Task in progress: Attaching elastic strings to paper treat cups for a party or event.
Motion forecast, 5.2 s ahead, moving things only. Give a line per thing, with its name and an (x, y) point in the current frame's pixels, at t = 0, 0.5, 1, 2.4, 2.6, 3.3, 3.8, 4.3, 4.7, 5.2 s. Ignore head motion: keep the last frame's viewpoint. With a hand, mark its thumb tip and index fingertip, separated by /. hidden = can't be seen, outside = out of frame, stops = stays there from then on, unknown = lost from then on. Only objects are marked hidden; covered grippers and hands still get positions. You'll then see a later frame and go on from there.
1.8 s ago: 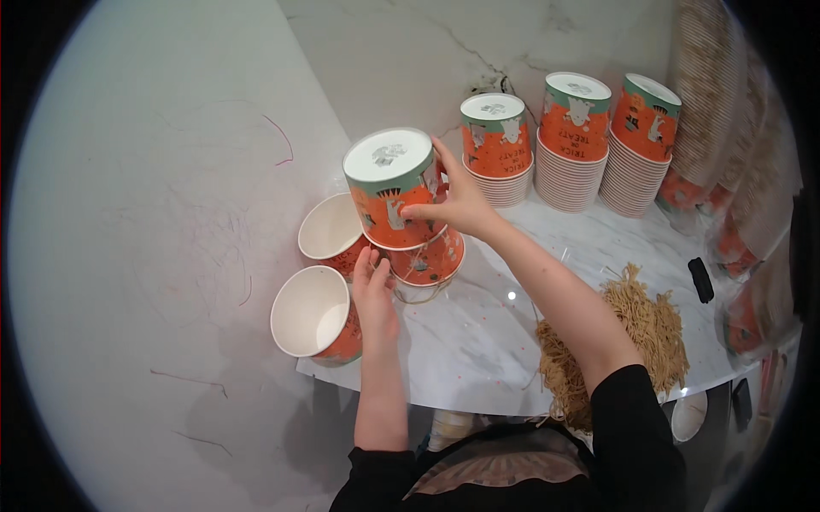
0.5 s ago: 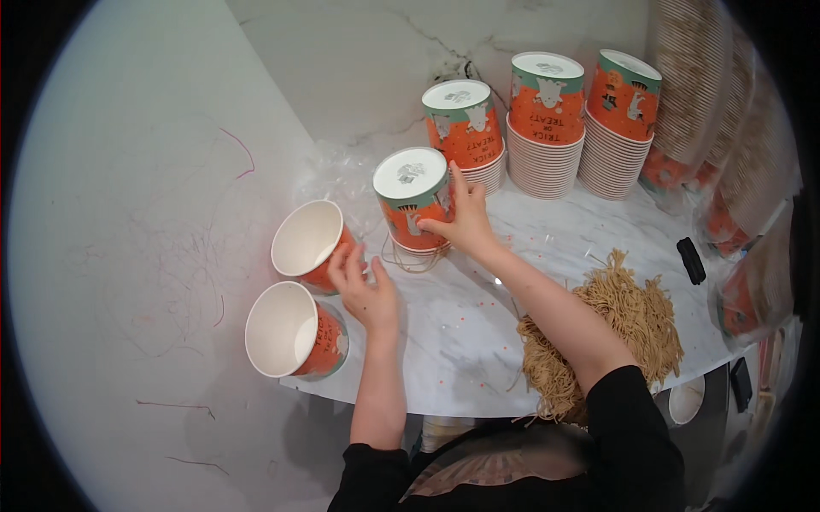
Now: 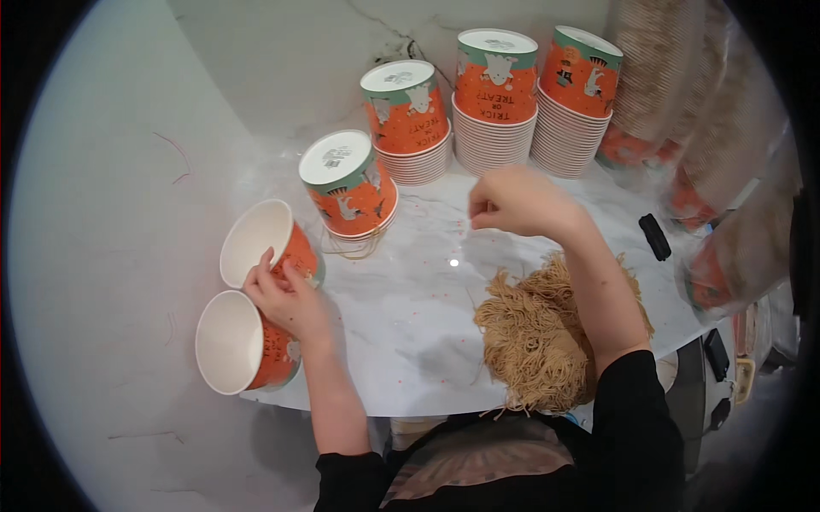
orange Halloween paper cup: (269, 250) (342, 231) (389, 243) (387, 244) (397, 240) (386, 239) (391, 235) (395, 238) (378, 261) (434, 266)
tan elastic string: hidden hidden hidden hidden hidden (456, 289) (462, 274) (501, 228) (448, 252) hidden
left hand: (286, 266)/(269, 250) (365, 291)/(363, 285) (400, 284)/(396, 270) (406, 288)/(388, 265) (412, 287)/(398, 274) (438, 272)/(431, 253) (434, 255)/(436, 264) (462, 258)/(446, 228) (412, 281)/(396, 243) (406, 286)/(393, 251)
right hand: (476, 228)/(478, 220) (541, 245)/(546, 244) (541, 256)/(551, 252) (261, 106)/(261, 115) (522, 6)/outside (462, 260)/(463, 250) (464, 259)/(454, 247) (475, 213)/(472, 204) (450, 239)/(445, 230) (425, 268)/(423, 258)

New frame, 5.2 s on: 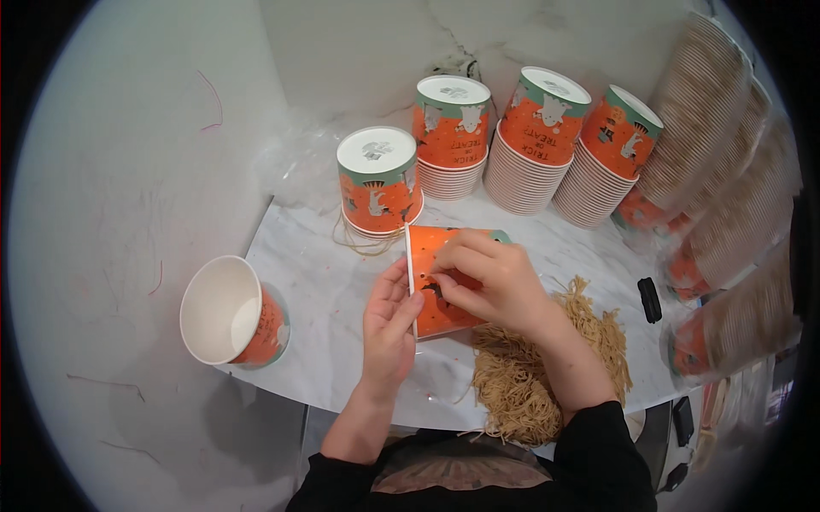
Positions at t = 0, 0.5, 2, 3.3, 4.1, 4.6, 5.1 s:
orange Halloween paper cup: (448, 280) (440, 282) (469, 314) (478, 363) (481, 359) (476, 354) (473, 359)
tan elastic string: hidden hidden (457, 269) (468, 272) (454, 276) (442, 255) (454, 279)
left hand: (419, 294)/(410, 257) (411, 290)/(426, 267) (449, 307)/(450, 301) (451, 278)/(458, 284) (440, 266)/(453, 268) (427, 259)/(427, 229) (441, 269)/(432, 237)
right hand: (444, 281)/(445, 270) (447, 281)/(447, 271) (472, 284)/(470, 268) (470, 287)/(466, 262) (470, 288)/(479, 274) (463, 287)/(464, 281) (477, 253)/(472, 254)

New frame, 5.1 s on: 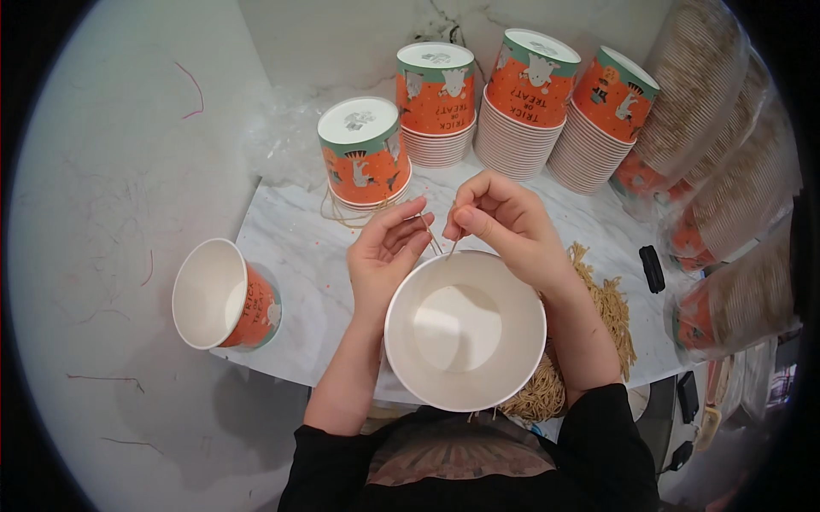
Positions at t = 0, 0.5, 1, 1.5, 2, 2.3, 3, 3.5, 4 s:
tan elastic string: (441, 246) (439, 241) (435, 249) (431, 249) (435, 247) (435, 248) (435, 250) (428, 250) (425, 260)
left hand: (428, 236)/(418, 203) (428, 238)/(429, 216) (429, 246)/(430, 227) (424, 245)/(428, 229) (391, 256)/(427, 231) (376, 247)/(427, 229) (305, 254)/(426, 222) (411, 240)/(421, 226) (420, 248)/(427, 241)
right hand: (460, 216)/(456, 217) (455, 233)/(455, 229) (444, 241)/(449, 226) (447, 249)/(449, 242) (436, 266)/(452, 244) (435, 267)/(453, 243) (454, 249)/(448, 236) (441, 252)/(442, 240) (441, 262)/(441, 252)

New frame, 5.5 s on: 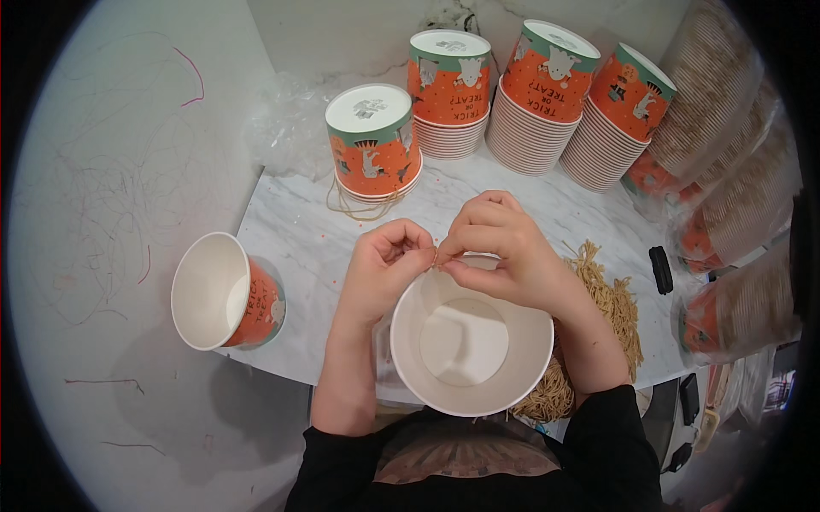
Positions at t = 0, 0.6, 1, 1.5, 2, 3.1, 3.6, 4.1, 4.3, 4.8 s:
tan elastic string: (436, 260) (445, 250) (445, 249) (445, 247) (444, 249) (439, 254) (430, 251) (434, 250) (438, 247) (442, 241)
left hand: (430, 256)/(430, 253) (433, 250)/(432, 240) (439, 248)/(436, 238) (438, 246)/(435, 237) (434, 249)/(425, 242) (433, 246)/(430, 247) (420, 232)/(414, 234) (428, 231)/(423, 231) (430, 230)/(428, 228) (432, 233)/(433, 214)
right hand: (455, 267)/(453, 261) (458, 251)/(458, 244) (456, 247)/(457, 244) (457, 247)/(459, 237) (453, 245)/(453, 240) (450, 262)/(456, 249) (453, 264)/(456, 256) (452, 274)/(458, 269) (450, 255)/(452, 257) (448, 236)/(446, 243)

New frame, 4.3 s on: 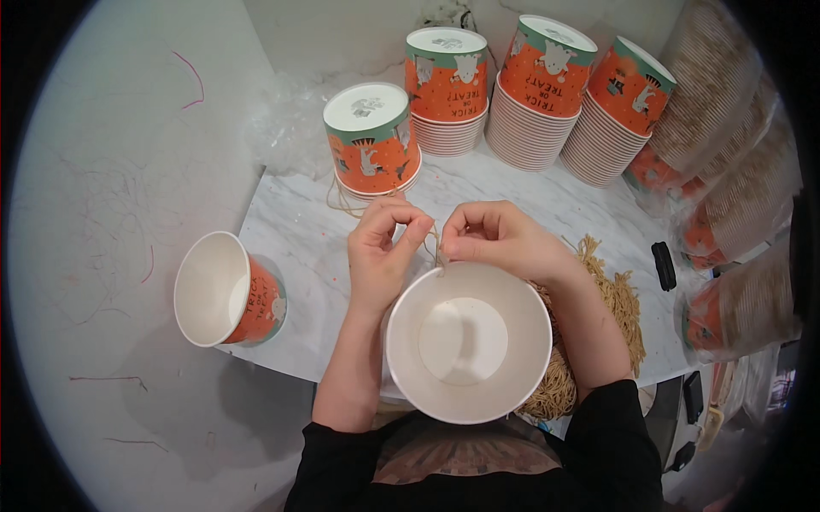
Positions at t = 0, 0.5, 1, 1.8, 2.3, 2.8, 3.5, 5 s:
orange Halloween paper cup: (468, 340) (467, 339) (465, 341) (456, 337) (460, 331) (461, 319) (470, 299) (426, 289)
tan elastic string: (433, 243) (437, 238) (419, 233) (417, 230) (449, 220) (437, 203) (457, 226) (494, 249)
left hand: (425, 226)/(423, 225) (427, 229)/(428, 210) (404, 216)/(405, 211) (400, 215)/(396, 211) (439, 236)/(440, 228) (400, 223)/(397, 219) (447, 251)/(436, 202) (440, 348)/(441, 305)
right hand: (444, 251)/(447, 253) (443, 232)/(442, 239) (443, 249)/(440, 254) (442, 251)/(434, 259) (470, 178)/(455, 191) (541, 144)/(523, 153) (508, 246)/(512, 243) (524, 271)/(531, 255)

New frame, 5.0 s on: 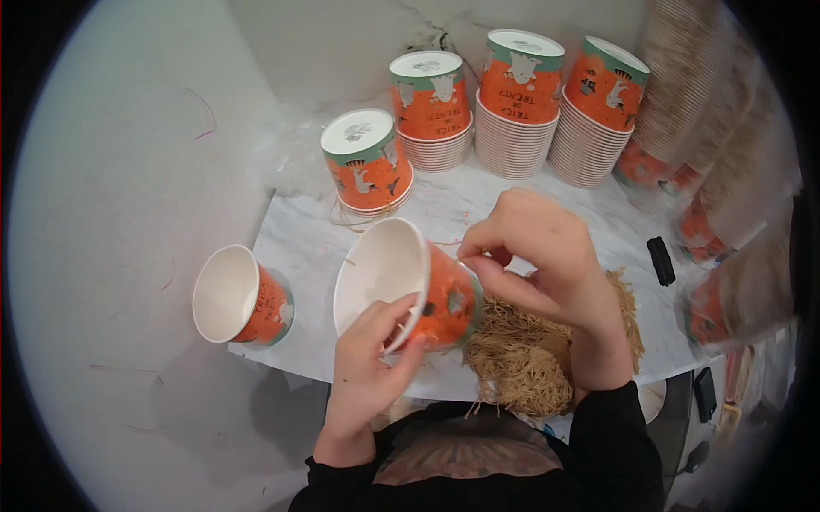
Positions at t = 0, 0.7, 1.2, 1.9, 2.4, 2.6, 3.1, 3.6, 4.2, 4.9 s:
orange Halloween paper cup: (407, 289) (407, 287) (428, 279) (429, 281) (428, 284) (429, 288) (410, 316) (461, 323) (458, 314) (452, 311)
tan elastic string: (442, 243) (426, 248) (432, 245) (438, 241) (441, 242) (454, 240) (445, 247) (435, 255) (427, 239) (405, 212)
left hand: (419, 341)/(418, 301) (390, 323)/(370, 292) (403, 312)/(395, 292) (384, 301)/(394, 290) (393, 303)/(404, 292) (400, 305)/(408, 296) (404, 292)/(401, 282) (419, 250)/(422, 244) (422, 238)/(418, 229) (394, 210)/(399, 216)
right hand: (474, 262)/(474, 245) (419, 337)/(400, 320) (428, 321)/(418, 307) (424, 300)/(416, 289) (427, 312)/(413, 293) (432, 312)/(419, 296) (445, 279)/(428, 261) (448, 262)/(449, 246) (447, 243)/(443, 235) (435, 239)/(435, 233)

